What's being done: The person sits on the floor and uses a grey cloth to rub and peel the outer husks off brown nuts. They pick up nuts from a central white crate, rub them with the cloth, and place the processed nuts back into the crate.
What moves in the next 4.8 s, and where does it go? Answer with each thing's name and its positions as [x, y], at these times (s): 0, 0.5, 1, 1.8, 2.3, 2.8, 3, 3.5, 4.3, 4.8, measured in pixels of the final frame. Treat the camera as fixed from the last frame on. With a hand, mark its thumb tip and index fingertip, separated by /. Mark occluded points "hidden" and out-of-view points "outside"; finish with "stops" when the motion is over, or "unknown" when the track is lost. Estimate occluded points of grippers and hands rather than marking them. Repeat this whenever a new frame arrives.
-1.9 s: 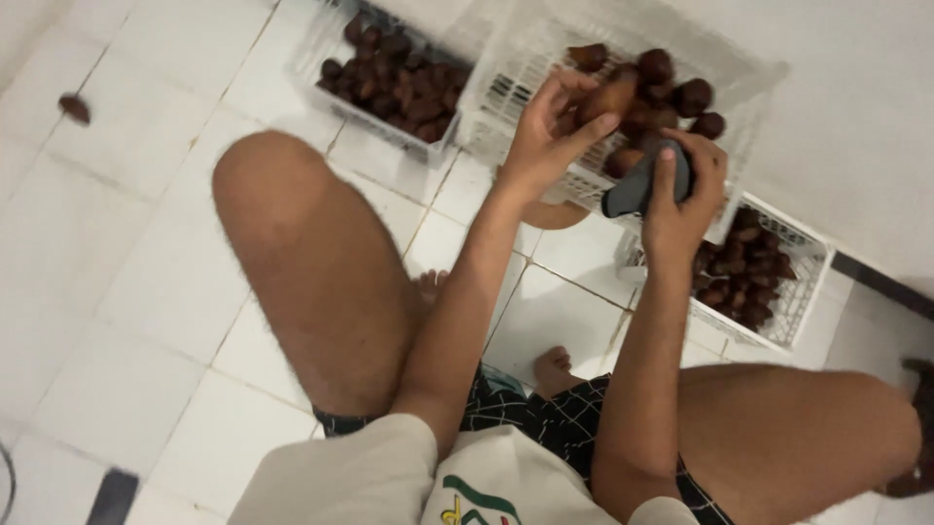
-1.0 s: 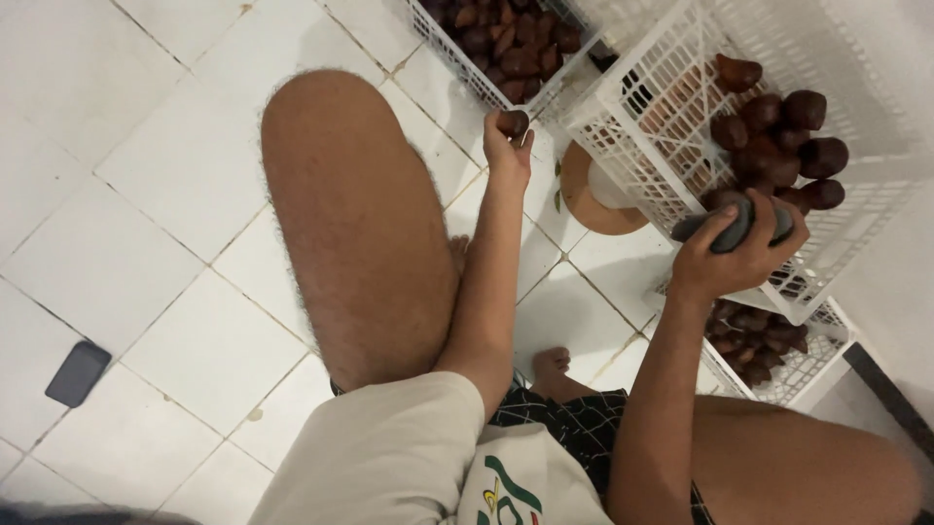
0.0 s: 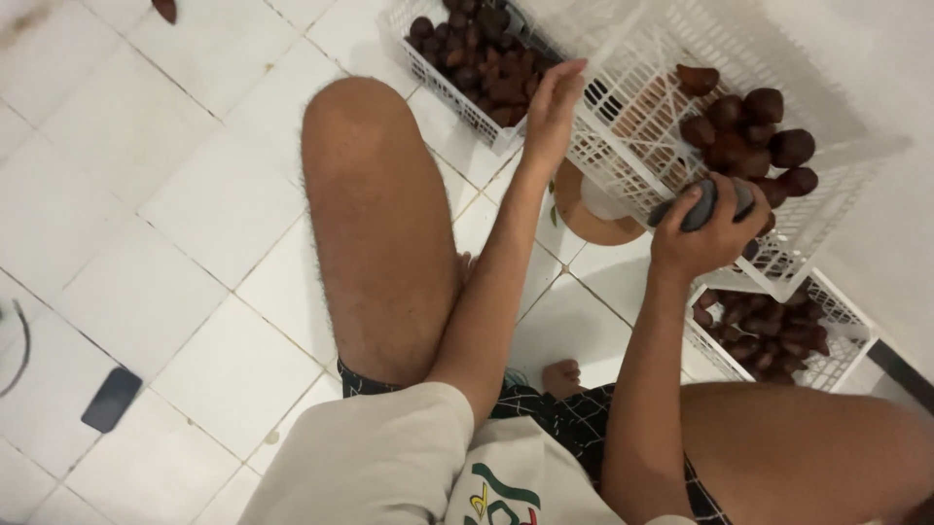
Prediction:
grey cloth: [703, 204] [707, 197] [708, 193] [703, 194] [728, 198] outside [916, 339] [931, 321] [846, 278] outside
round dark brown nut: hidden hidden hidden [780, 84] [894, 80] [860, 319] [883, 312] [903, 306] outside [907, 255]
left hand: [575, 82]/[581, 62] [679, 99]/[690, 82] [664, 149]/[699, 124] [785, 92]/[806, 64] [899, 39]/outside [912, 337]/[898, 335] [926, 331]/[933, 325] outside/[875, 292] outside outside
right hand: [705, 186]/[712, 172] [707, 181]/[715, 168] [704, 182]/[715, 168] [704, 179]/[719, 167] [771, 177]/[778, 161] outside outside [923, 296]/outside [925, 268]/[919, 254] outside

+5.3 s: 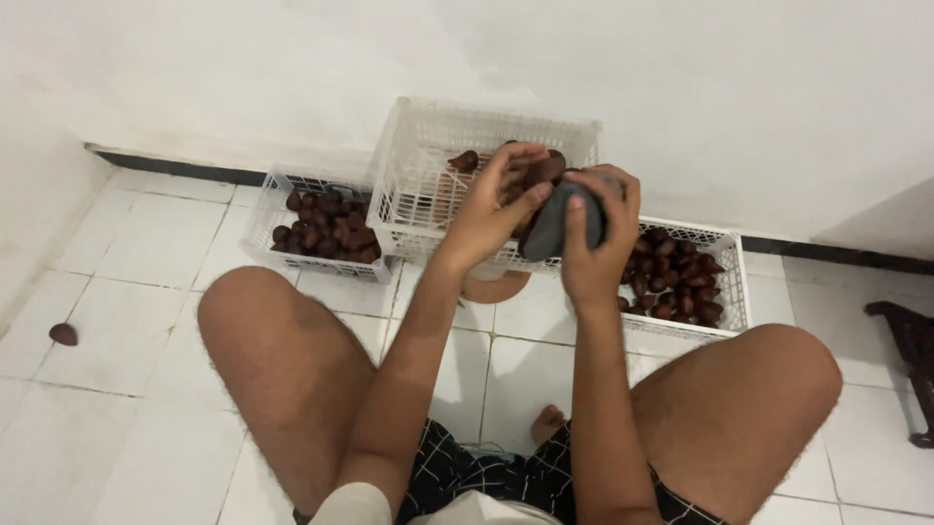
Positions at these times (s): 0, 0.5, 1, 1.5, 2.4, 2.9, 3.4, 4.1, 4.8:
grey cloth: [560, 222] [545, 208] [551, 192] [555, 195] [562, 208] [551, 223] [547, 210] [580, 223] [575, 224]
round dark brown nut: [543, 169] [529, 171] [507, 197] [515, 207] [520, 209] [516, 215] [520, 201] [547, 209] hidden
left hand: [551, 184]/[546, 149] [535, 184]/[535, 149] [517, 201]/[527, 171] [521, 227]/[521, 179] [523, 227]/[520, 180] [513, 195]/[532, 186] [511, 183]/[534, 181] [555, 194]/[559, 220] [554, 201]/[549, 226]
right hand: [578, 190]/[570, 176] [511, 199]/[552, 158] [536, 181]/[542, 160] [533, 181]/[531, 168] [555, 188]/[552, 168] [540, 198]/[547, 171] [547, 189]/[550, 167] [634, 185]/[594, 192] [626, 185]/[591, 195]

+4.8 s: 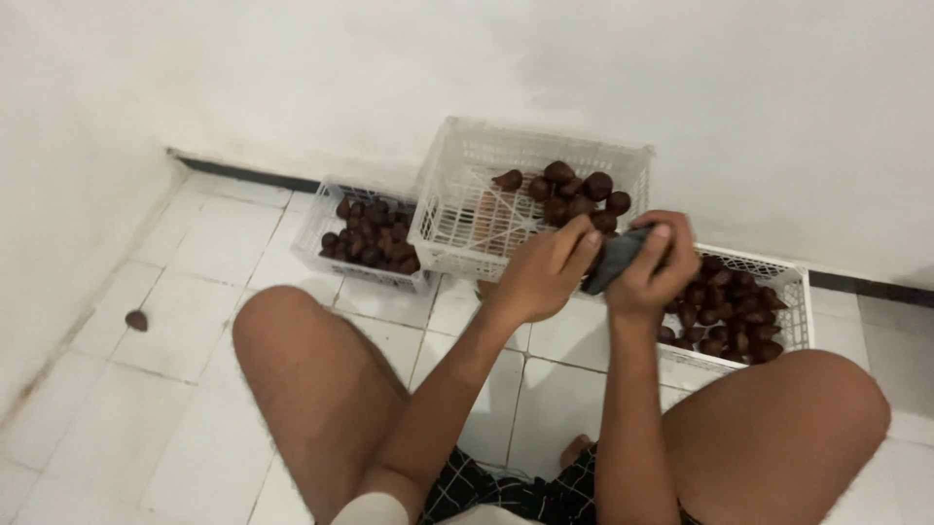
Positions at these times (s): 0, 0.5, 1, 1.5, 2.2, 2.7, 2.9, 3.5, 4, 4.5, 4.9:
grey cloth: [619, 257] [591, 261] [591, 260] [592, 261] [607, 245] [611, 250] [595, 250] [608, 232] [566, 255] stops
round dark brown nut: hidden hidden [569, 235] [567, 227] [576, 231] [566, 233] [559, 234] [554, 242] [386, 181] [416, 294] [375, 225]
left hand: [597, 233]/[591, 256] [576, 234]/[573, 255] [581, 236]/[582, 235] [574, 226]/[585, 214] [581, 257]/[578, 210] [574, 256]/[576, 211] [568, 258]/[574, 216] [572, 263]/[578, 225] [388, 175]/[387, 165] [393, 284]/[405, 287] [366, 242]/[376, 232]
right hand: [677, 220]/[638, 226] [637, 223]/[600, 225] [638, 223]/[603, 224] [640, 222]/[605, 222] [645, 215]/[633, 212] [644, 217]/[638, 214] [595, 220]/[603, 218] [602, 228]/[599, 214] [563, 237]/[567, 233] stops

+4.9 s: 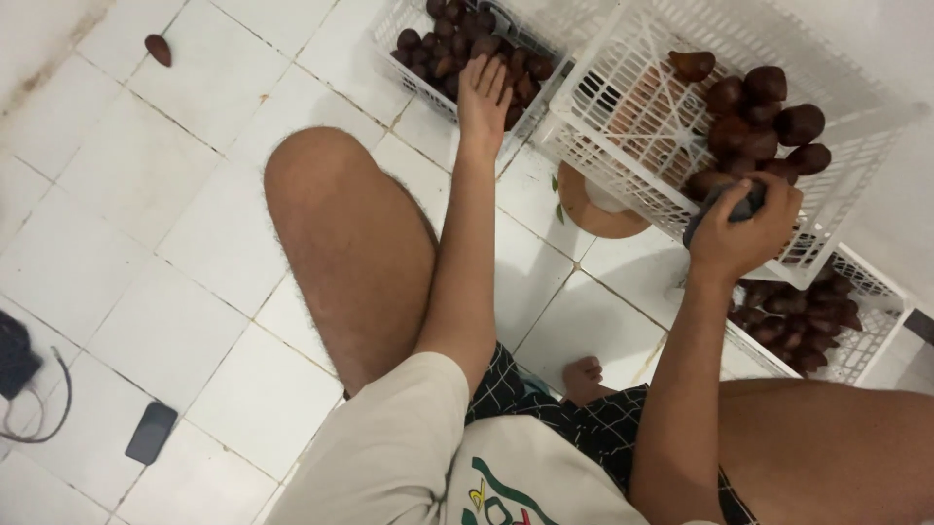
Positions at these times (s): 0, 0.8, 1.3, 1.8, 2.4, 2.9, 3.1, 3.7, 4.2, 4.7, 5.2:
grey cloth: [730, 206] [729, 201] [724, 192] [727, 193] [726, 193] [811, 223] [803, 213] [792, 216] [818, 217] [923, 231] outside
reddish brown pointed nut: [706, 184] [706, 184] [706, 184] [706, 184] [706, 184] [706, 184] [706, 184] [705, 168] [707, 151] hidden hidden
left hand: [470, 70]/[481, 59] [546, 49]/[571, 45] [642, 101]/[596, 123] [641, 97]/[611, 103] [636, 99]/[610, 107] [639, 103]/[615, 109] [660, 130]/[663, 117] [727, 173]/[729, 136] [711, 126]/[728, 130] [846, 197]/[852, 187] [836, 226]/[842, 222]
right hand: [751, 182]/[748, 177] [746, 180]/[747, 172] [740, 177]/[740, 168] [734, 181]/[738, 171] [737, 179]/[741, 170] [850, 206]/[847, 201] [819, 194]/[825, 191] [817, 198]/[823, 197] [868, 189]/[885, 181] [925, 182]/outside outside

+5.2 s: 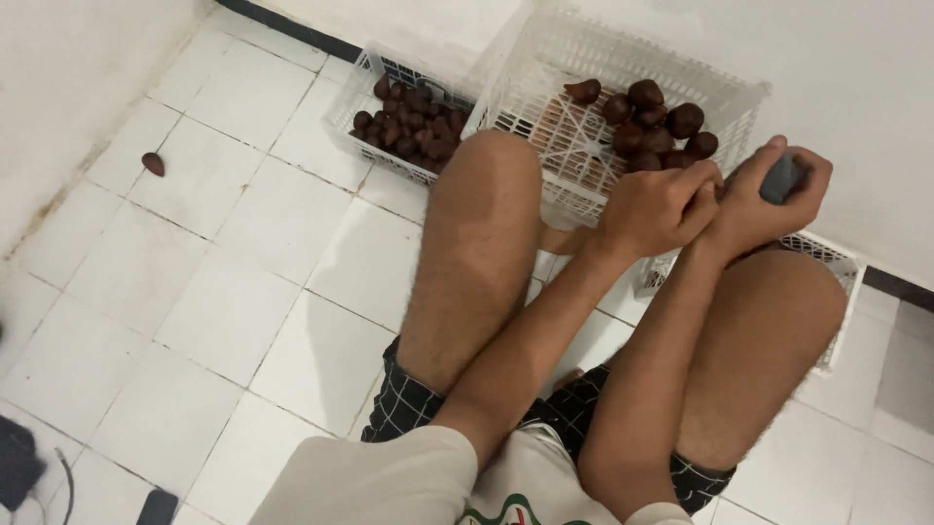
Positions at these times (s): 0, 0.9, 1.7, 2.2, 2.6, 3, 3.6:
grey cloth: [776, 178] [694, 205] [701, 218] [674, 215] [678, 213] [666, 210] [720, 195]
reddish brown pointed nut: hidden hidden [678, 212] [648, 198] [649, 198] [649, 201] [697, 189]
left hand: [703, 190]/[710, 186] [676, 231]/[677, 220] [674, 206]/[678, 203] [639, 183]/[653, 186] [641, 185]/[657, 189] [645, 189]/[652, 197] [680, 197]/[703, 164]
right hand: [785, 142]/[775, 159] [731, 195]/[704, 200] [765, 185]/[722, 195] [741, 176]/[690, 183] [744, 173]/[696, 181] [738, 171]/[690, 176] [764, 170]/[746, 168]

